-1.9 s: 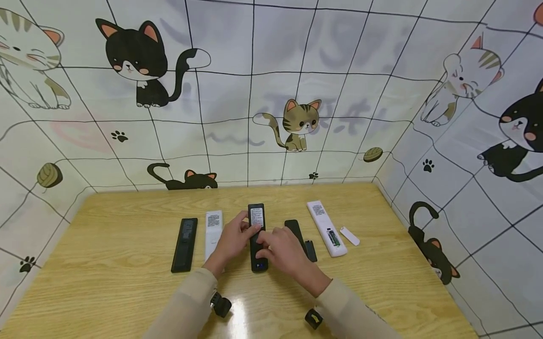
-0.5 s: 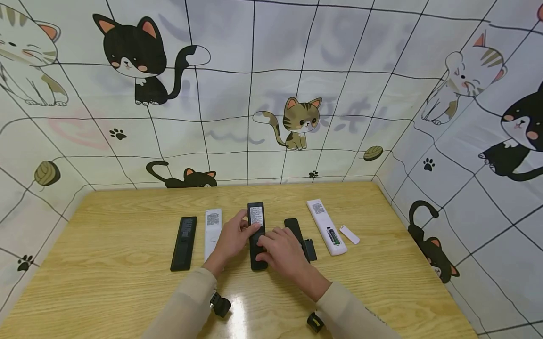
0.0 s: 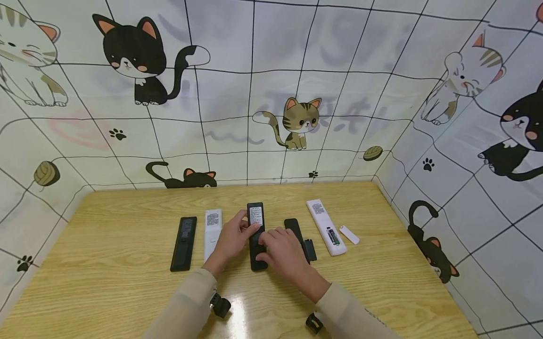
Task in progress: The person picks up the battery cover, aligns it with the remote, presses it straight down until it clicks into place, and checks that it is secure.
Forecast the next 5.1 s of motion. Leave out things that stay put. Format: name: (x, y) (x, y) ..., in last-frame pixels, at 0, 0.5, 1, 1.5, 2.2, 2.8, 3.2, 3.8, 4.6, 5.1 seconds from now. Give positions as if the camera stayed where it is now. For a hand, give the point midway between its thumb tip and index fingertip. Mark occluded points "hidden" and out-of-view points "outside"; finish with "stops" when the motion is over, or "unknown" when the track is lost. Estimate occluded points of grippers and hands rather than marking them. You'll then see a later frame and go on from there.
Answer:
black remote with white label: (257, 236) (257, 236) (257, 236) (257, 237) (257, 237) (250, 236) (247, 234) (247, 238) stops
left hand: (260, 220) (261, 220) (260, 220) (260, 220) (260, 220) (251, 218) (247, 220) (247, 226) stops
right hand: (262, 252) (267, 242) (264, 247) (263, 249) (264, 247) (267, 241) (278, 239) (284, 237) stops

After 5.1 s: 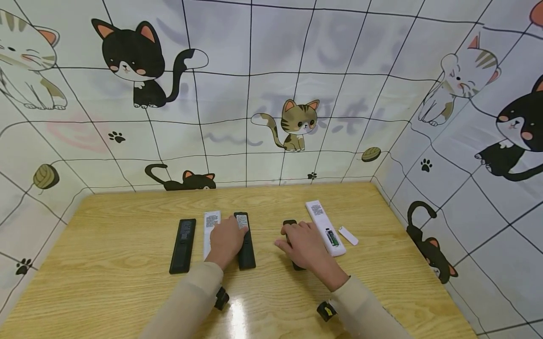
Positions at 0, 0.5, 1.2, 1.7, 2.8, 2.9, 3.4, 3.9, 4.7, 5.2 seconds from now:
short rounded black remote: (294, 245) (294, 245) (294, 245) (294, 245) (296, 245) (296, 245) (295, 246) (289, 241) (274, 238) (271, 238)
black battery cover: (309, 250) (309, 250) (309, 250) (309, 250) (309, 249) (310, 249) (310, 249) (310, 251) (294, 246) (283, 246)
left hand: (244, 228) (244, 227) (265, 223) (285, 227) (295, 227) (294, 227) (295, 226) (289, 219) (277, 215) (274, 215)
right hand: (282, 240) (284, 239) (311, 241) (313, 247) (312, 251) (313, 251) (314, 253) (314, 249) (297, 243) (287, 244)

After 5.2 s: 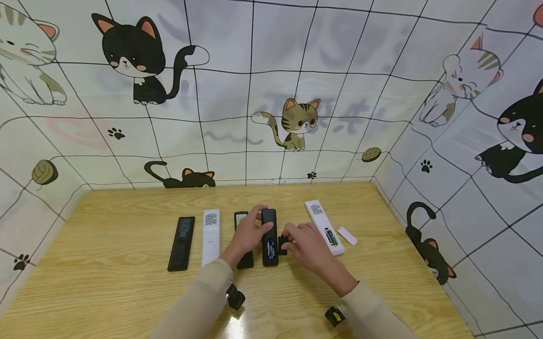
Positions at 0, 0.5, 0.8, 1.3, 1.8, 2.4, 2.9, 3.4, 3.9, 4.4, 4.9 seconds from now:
black battery cover: (283, 245) (274, 246) (271, 247) (271, 249) stops
right hand: (286, 243) (278, 245) (276, 245) (274, 247) (274, 247) (274, 246) (275, 247) (274, 243) (278, 240) (277, 244) (277, 245)

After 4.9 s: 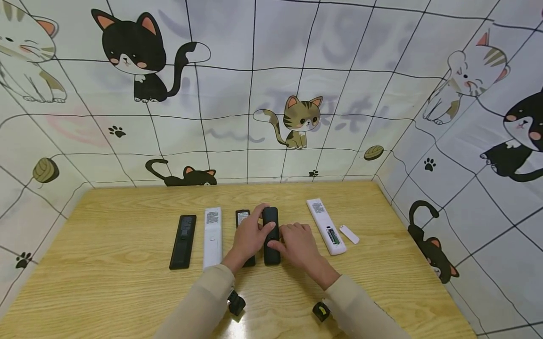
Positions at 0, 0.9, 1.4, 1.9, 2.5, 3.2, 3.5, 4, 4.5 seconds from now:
left hand: (275, 214) (273, 213) (272, 213) (271, 216) (270, 219) (270, 221) (271, 217) (281, 216) (309, 222)
right hand: (279, 244) (278, 243) (284, 234) (296, 232) (297, 235) (298, 238) (305, 237) (336, 231) (362, 229)

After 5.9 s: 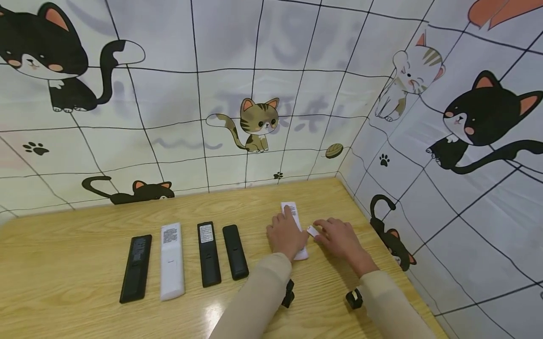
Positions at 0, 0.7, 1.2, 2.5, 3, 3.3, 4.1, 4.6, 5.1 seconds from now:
pinkish white remote: (295, 230) (286, 233) (272, 227) (255, 235) stops
white battery cover: (314, 232) (311, 232) (311, 228) (282, 237) (271, 242) (262, 250) stops
left hand: (300, 218) (293, 223) (279, 222) (258, 218) stops
right hand: (318, 230) (313, 232) (311, 228) (283, 230) (274, 235) (265, 243) stops

